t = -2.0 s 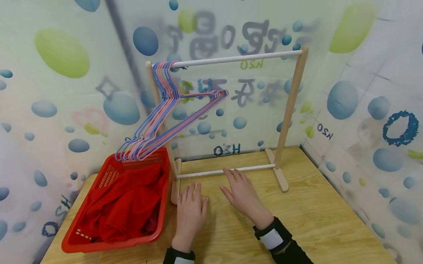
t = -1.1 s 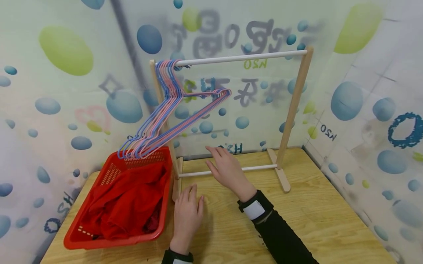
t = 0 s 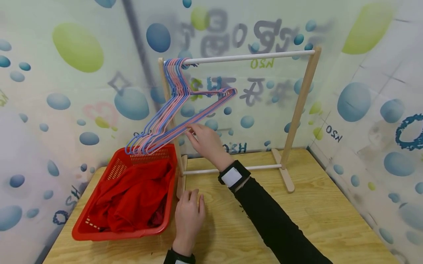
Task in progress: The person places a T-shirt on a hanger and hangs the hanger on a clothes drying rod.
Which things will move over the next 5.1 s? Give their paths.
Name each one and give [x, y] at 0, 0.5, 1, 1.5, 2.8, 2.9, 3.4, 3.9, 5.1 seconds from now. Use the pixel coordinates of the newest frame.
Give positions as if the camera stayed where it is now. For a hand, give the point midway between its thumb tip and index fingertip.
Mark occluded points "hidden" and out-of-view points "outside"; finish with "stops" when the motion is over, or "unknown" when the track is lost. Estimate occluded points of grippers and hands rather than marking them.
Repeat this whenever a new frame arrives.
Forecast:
pink clothes hanger: [191, 94] [190, 95] [190, 94] [195, 96] [206, 97] [207, 98] [219, 119] [241, 137] [244, 170]
right hand: [191, 130] [178, 120] [174, 121] [178, 122] [193, 118] [195, 121] [214, 143] [238, 163] [260, 194]

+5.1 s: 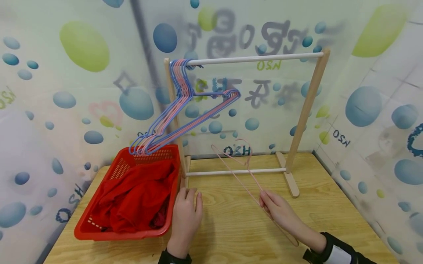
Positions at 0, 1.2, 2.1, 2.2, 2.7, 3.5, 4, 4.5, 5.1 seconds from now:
pink clothes hanger: [249, 173] [253, 176] [253, 178] [253, 178] [254, 178] [257, 177] [261, 176] [267, 174] [277, 173]
red T-shirt: [134, 197] [134, 197] [139, 197] [139, 197] [141, 195] [146, 192] [160, 191] [188, 182] [227, 192]
left hand: [204, 193] [122, 187] [124, 192] [125, 195] [122, 196] [129, 182] [146, 172] [168, 149] [209, 149]
right hand: [265, 198] [279, 205] [277, 209] [278, 209] [278, 209] [279, 208] [283, 208] [288, 207] [293, 206]

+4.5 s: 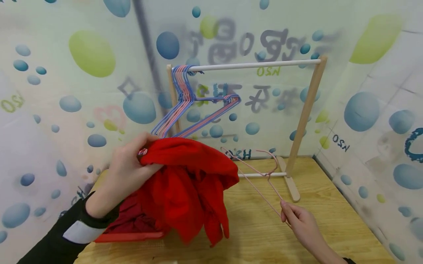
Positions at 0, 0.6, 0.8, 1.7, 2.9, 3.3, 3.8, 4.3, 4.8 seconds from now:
pink clothes hanger: [266, 177] [276, 176] [275, 177] [275, 177] [277, 178] [277, 178] [285, 178] [305, 171] [311, 170]
red T-shirt: [188, 183] [226, 193] [223, 199] [218, 213] [217, 215] [217, 215] [216, 213] [214, 211] [212, 207]
left hand: [169, 151] [209, 151] [215, 159] [217, 177] [210, 181] [208, 181] [207, 172] [210, 168] [214, 160]
right hand: [288, 210] [293, 210] [294, 210] [294, 212] [295, 211] [297, 212] [307, 209] [324, 203] [328, 201]

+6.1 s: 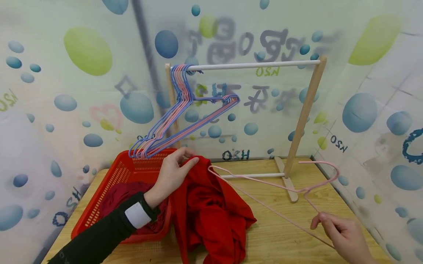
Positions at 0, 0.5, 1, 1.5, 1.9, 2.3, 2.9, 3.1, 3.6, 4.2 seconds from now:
pink clothes hanger: [301, 193] [301, 193] [299, 193] [293, 194] [290, 194] [285, 194] [282, 195] [280, 196] [275, 196] [267, 193]
red T-shirt: [210, 208] [209, 208] [209, 209] [211, 213] [211, 216] [213, 219] [213, 220] stops
left hand: [203, 158] [205, 161] [207, 164] [213, 173] [216, 178] [221, 186] [226, 195] [227, 197] stops
right hand: [323, 220] [322, 219] [321, 218] [314, 218] [310, 216] [309, 215] [308, 215] [307, 215] [302, 213] [296, 211]

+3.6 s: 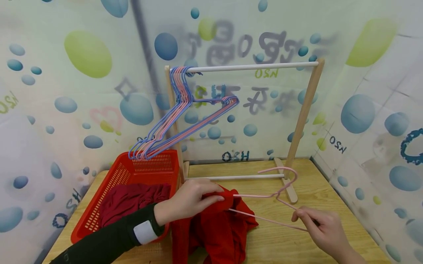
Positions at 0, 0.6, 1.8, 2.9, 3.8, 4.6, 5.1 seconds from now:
pink clothes hanger: [274, 197] [266, 194] [256, 191] [246, 193] [241, 193] [228, 166] [226, 166]
red T-shirt: [213, 221] [214, 223] [214, 221] [215, 222] [213, 222] [212, 213] [211, 213]
left hand: [229, 198] [230, 197] [232, 194] [233, 196] [234, 196] [223, 177] [220, 175]
right hand: [301, 214] [295, 211] [286, 208] [275, 209] [270, 206] [256, 206] [249, 205]

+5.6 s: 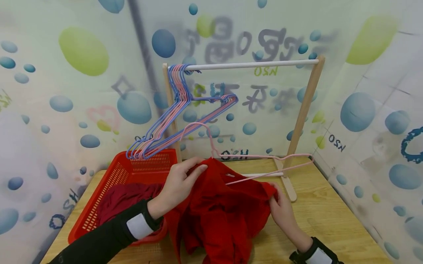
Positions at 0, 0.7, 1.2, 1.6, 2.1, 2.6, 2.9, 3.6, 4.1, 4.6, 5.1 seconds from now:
pink clothes hanger: [215, 156] [207, 153] [209, 157] [211, 161] [211, 166] [209, 168] [209, 169] [212, 170] [211, 168] [214, 170] [217, 171]
red T-shirt: [218, 207] [234, 199] [238, 202] [241, 204] [244, 206] [244, 207] stops
left hand: [213, 167] [207, 164] [208, 168] [209, 171] [209, 178] [207, 181] stops
right hand: [270, 187] [296, 166] [308, 173] [316, 170] [319, 171] [322, 174] [321, 173] [313, 177] [330, 186] [322, 183] [316, 183]

